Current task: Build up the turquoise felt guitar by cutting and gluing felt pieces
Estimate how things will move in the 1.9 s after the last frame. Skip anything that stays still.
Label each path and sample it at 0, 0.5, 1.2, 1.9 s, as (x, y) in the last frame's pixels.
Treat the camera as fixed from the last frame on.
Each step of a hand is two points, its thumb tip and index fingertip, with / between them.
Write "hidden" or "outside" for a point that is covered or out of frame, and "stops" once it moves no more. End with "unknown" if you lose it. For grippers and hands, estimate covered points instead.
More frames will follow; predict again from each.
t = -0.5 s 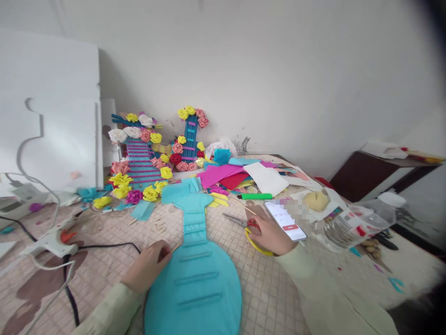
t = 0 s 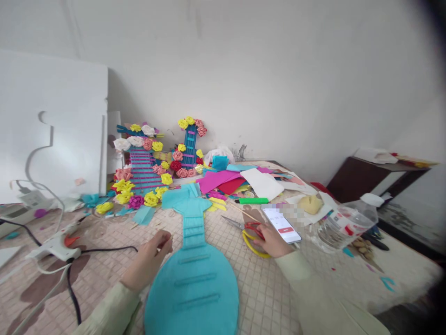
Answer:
scissors with yellow and red handles: (250, 234) (237, 231) (212, 227) (214, 227)
short wooden stick: (183, 223) (192, 192) (199, 203) (202, 203)
left hand: (173, 240)/(171, 247) (194, 198)/(194, 191) (200, 205)/(197, 204) (203, 207)/(201, 206)

